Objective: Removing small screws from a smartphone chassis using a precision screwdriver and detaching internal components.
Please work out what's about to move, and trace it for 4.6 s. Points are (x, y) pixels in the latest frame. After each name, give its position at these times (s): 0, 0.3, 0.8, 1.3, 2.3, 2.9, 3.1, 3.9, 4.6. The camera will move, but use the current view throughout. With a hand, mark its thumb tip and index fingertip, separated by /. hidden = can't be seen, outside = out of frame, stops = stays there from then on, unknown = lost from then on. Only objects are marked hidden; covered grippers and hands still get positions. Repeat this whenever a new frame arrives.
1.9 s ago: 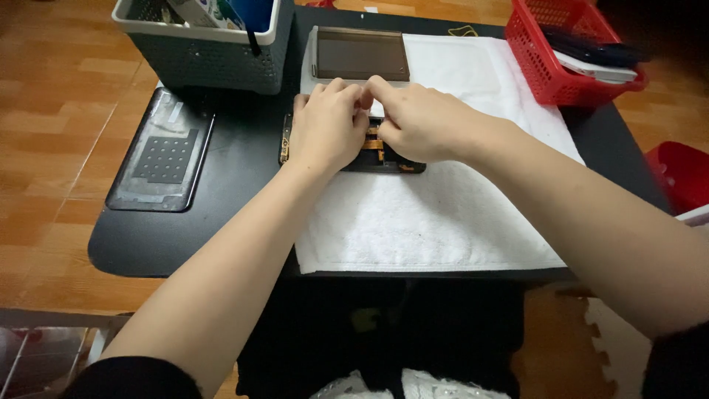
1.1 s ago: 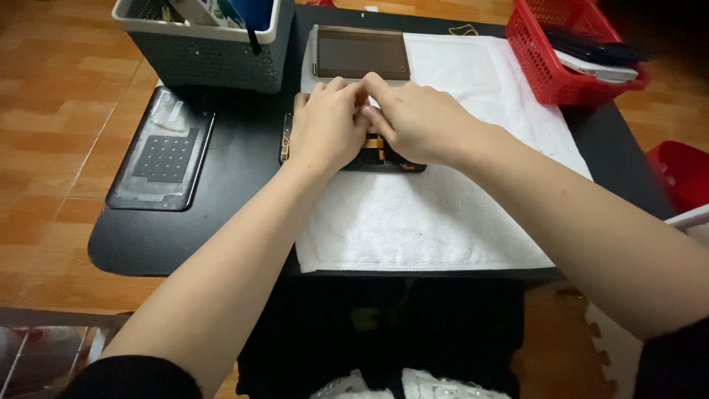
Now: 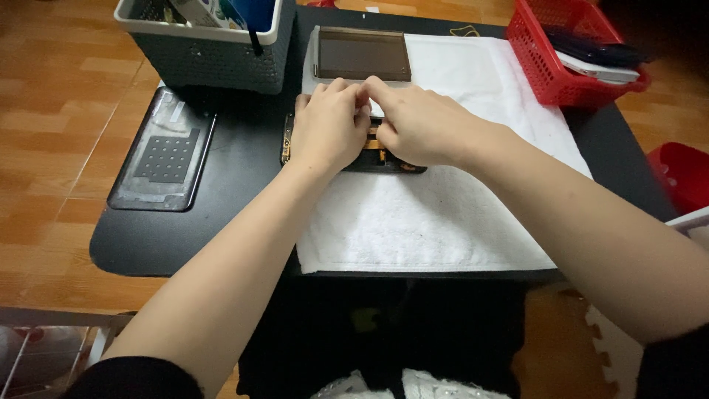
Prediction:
left hand: (364, 114)/(365, 111) (364, 114)/(368, 109) (364, 115)/(367, 107) (364, 114)/(367, 110) (387, 143)/(386, 128) (385, 148)/(386, 133) (386, 147)/(385, 133) (385, 144)/(384, 138) (387, 137)/(383, 135)
right hand: (386, 118)/(370, 105) (388, 111)/(372, 103) (386, 118)/(373, 106) (389, 118)/(373, 103) (387, 122)/(377, 107) (385, 127)/(364, 107) (382, 120)/(364, 105) (386, 115)/(368, 91) (423, 125)/(412, 106)

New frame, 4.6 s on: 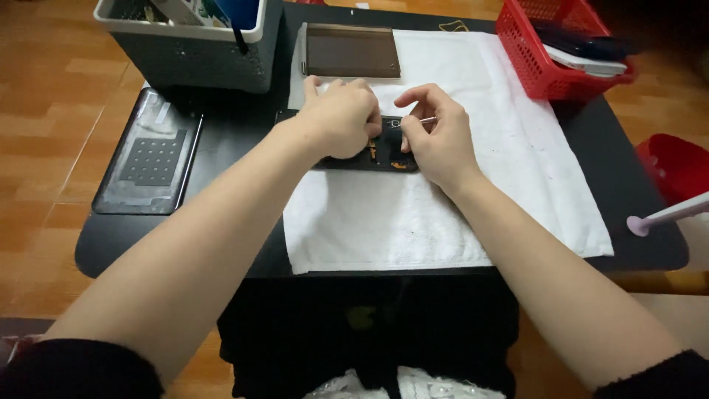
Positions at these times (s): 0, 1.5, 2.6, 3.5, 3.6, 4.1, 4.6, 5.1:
thin metal precision screwdriver: (424, 120) hidden (391, 139) stops
left hand: (376, 135)/(372, 133) (354, 82)/(364, 83) (327, 82)/(340, 87) (260, 49)/(307, 51) (266, 49)/(311, 52) (279, 49)/(304, 81) (275, 50)/(318, 115) (256, 50)/(314, 71)
right hand: (411, 122)/(399, 103) (399, 117)/(400, 113) (377, 130)/(391, 151) (379, 138)/(390, 156) (378, 141)/(392, 157) (379, 144)/(390, 157) (381, 132)/(414, 152) (376, 134)/(401, 147)

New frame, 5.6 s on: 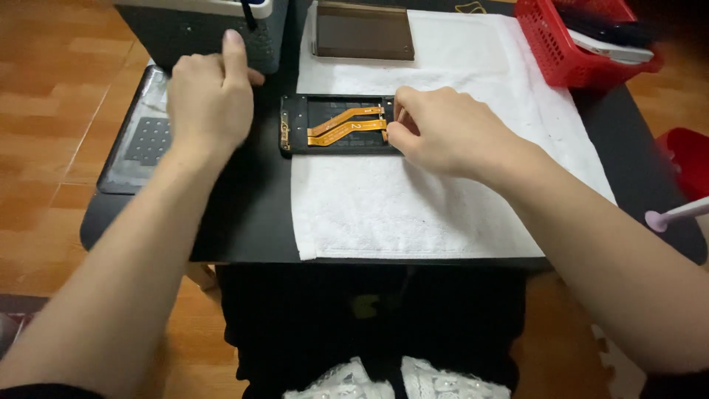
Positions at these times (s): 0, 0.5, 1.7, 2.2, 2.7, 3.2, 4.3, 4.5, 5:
left hand: (233, 39)/(264, 82) (225, 8)/(286, 58) (292, 16)/(294, 14) (364, 107)/(368, 99) (363, 112)/(368, 100) (362, 114)/(368, 100) (393, 113)/(410, 107) (391, 117)/(407, 112) (397, 128)/(411, 115)
right hand: (395, 127)/(404, 134) (389, 126)/(419, 139) (385, 121)/(422, 144) (388, 123)/(407, 135) (393, 131)/(395, 133) (388, 127)/(392, 137) (397, 140)/(401, 151) (396, 142)/(400, 149) (391, 135)/(394, 130)

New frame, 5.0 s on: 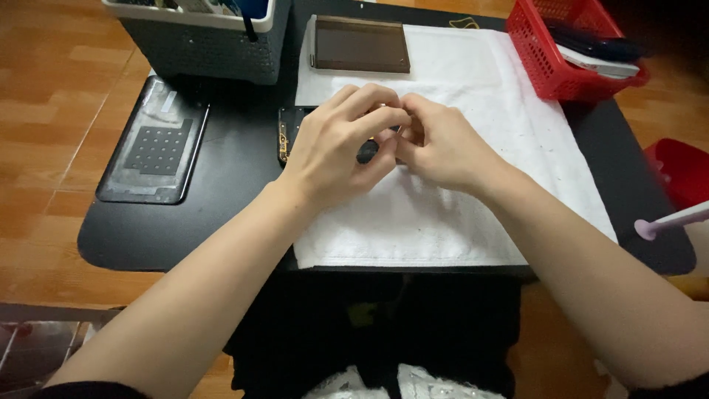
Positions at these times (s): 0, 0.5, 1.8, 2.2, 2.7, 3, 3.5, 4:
thin metal precision screwdriver: (399, 133) (398, 138) hidden hidden hidden (412, 132) (414, 132) (418, 126)
left hand: (392, 139)/(406, 126) (372, 119)/(379, 90) (365, 126)/(370, 124) (362, 126)/(369, 127) (377, 141)/(382, 134) (377, 148)/(385, 135) (389, 155)/(382, 154) (383, 154)/(385, 144)
right hand: (386, 145)/(390, 140) (393, 130)/(407, 137) (392, 136)/(381, 118) (389, 136)/(382, 125) (405, 141)/(389, 123) (414, 136)/(402, 116) (413, 136)/(401, 128) (411, 136)/(396, 124)

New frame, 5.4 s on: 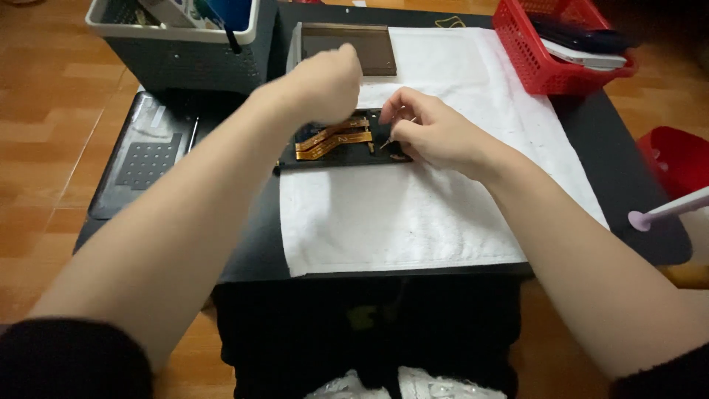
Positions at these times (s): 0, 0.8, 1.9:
left hand: (340, 91)/(348, 83) (378, 66)/(379, 48) (362, 90)/(371, 90)

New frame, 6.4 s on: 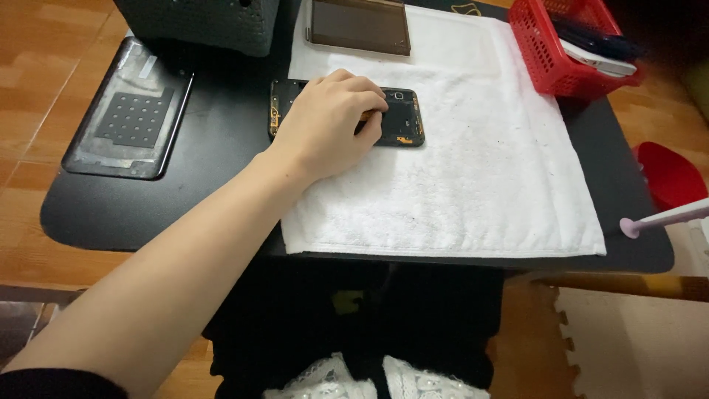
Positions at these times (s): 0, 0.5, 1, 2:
left hand: (374, 113)/(382, 116) (373, 113)/(383, 115) (373, 115)/(384, 115) (349, 109)/(363, 100)

